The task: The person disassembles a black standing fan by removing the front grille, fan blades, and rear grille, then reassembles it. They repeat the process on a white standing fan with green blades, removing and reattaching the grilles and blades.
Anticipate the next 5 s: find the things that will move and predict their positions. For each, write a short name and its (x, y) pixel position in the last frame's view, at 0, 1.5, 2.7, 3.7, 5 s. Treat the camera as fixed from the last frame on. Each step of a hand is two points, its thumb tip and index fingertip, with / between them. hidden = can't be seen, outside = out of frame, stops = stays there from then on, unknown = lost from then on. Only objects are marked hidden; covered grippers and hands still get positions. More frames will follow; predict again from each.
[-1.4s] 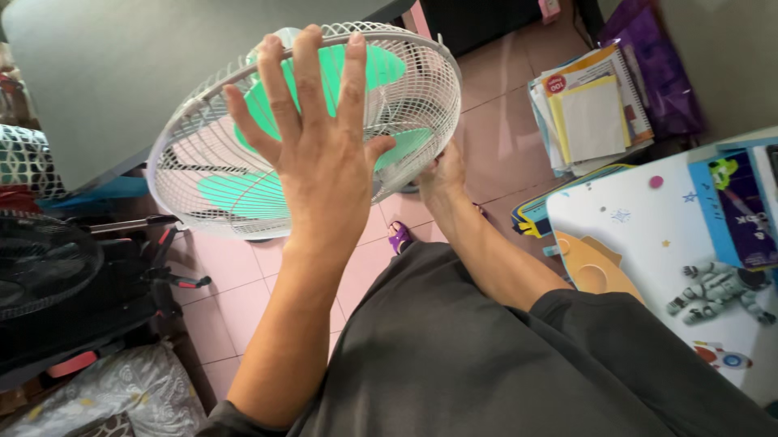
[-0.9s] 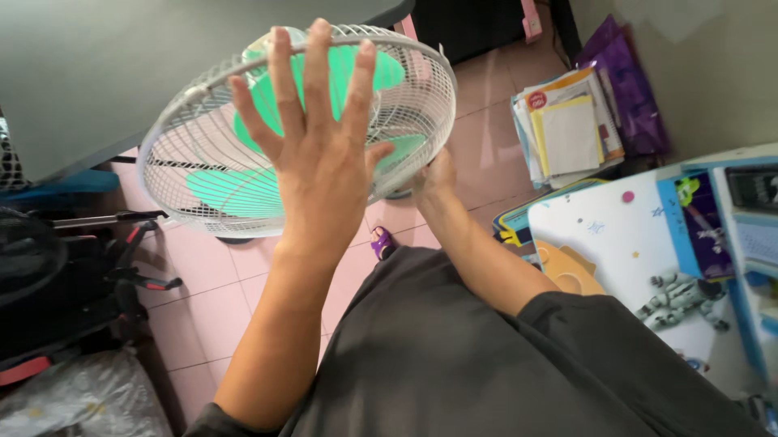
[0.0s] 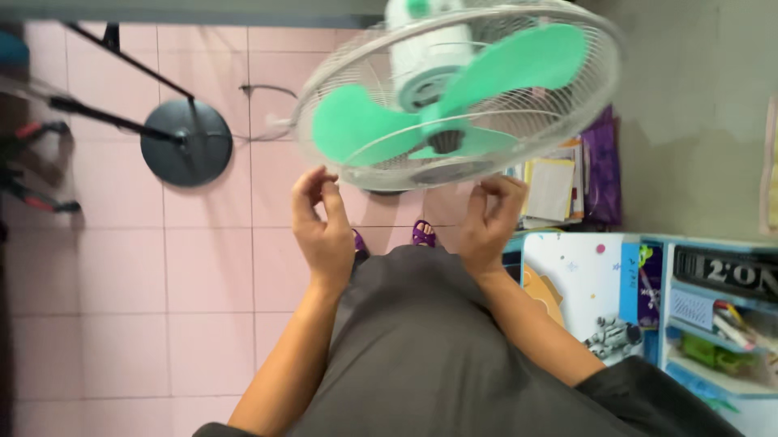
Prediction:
white standing fan with green blades: (452, 97) (391, 70) (395, 63) (405, 58) (428, 120)
left hand: (332, 184)/(325, 167) (265, 88)/(257, 78) (286, 101)/(251, 76) (345, 139)/(258, 77) (372, 170)/(318, 89)
right hand: (480, 188)/(485, 183) (277, 66)/(264, 52) (315, 124)/(271, 34) (301, 59)/(275, 24) (380, 161)/(356, 146)

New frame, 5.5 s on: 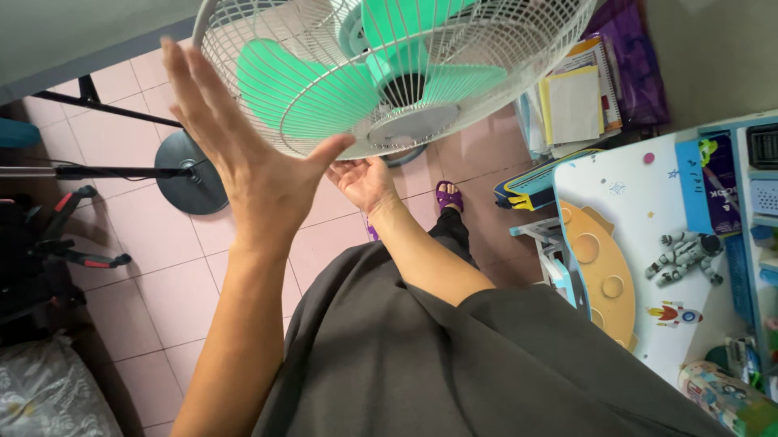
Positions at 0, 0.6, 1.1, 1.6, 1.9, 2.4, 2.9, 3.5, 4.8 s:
white standing fan with green blades: (391, 63) (395, 54) (389, 40) (389, 43) (384, 49) (384, 45) (391, 49) (393, 75) (374, 77)
left hand: (339, 152)/(203, 78) (353, 133)/(246, 27) (358, 135)/(235, 34) (360, 141)/(237, 30) (360, 145)/(236, 35) (360, 147)/(231, 40) (364, 144)/(233, 34) (343, 159)/(184, 86) (210, 170)/(194, 127)
right hand: (362, 141)/(343, 137) (363, 141)/(347, 137) (482, 101)/(471, 92) (489, 105)/(473, 94) (481, 108)/(470, 96) (478, 105)/(485, 87) (501, 112)/(490, 105) (593, 2)/outside (588, 33)/outside

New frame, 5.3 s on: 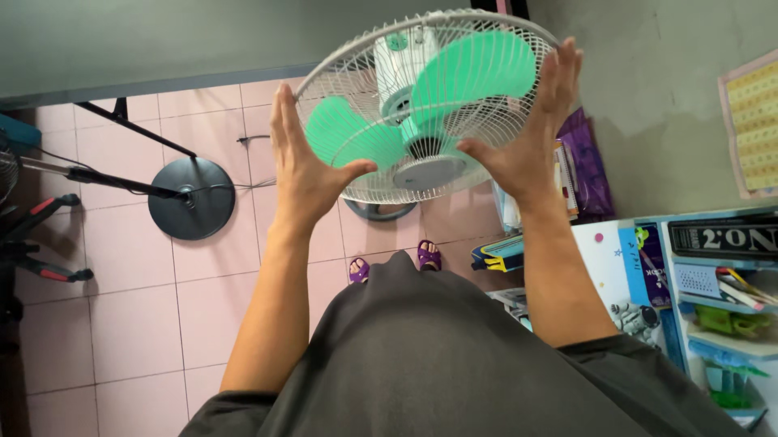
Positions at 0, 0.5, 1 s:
white standing fan with green blades: (423, 107) (433, 106) (452, 99)
left hand: (374, 169)/(277, 91) (385, 160)/(294, 81) (326, 202)/(287, 177)
right hand: (462, 145)/(557, 66) (459, 145)/(553, 53) (521, 181)/(529, 159)

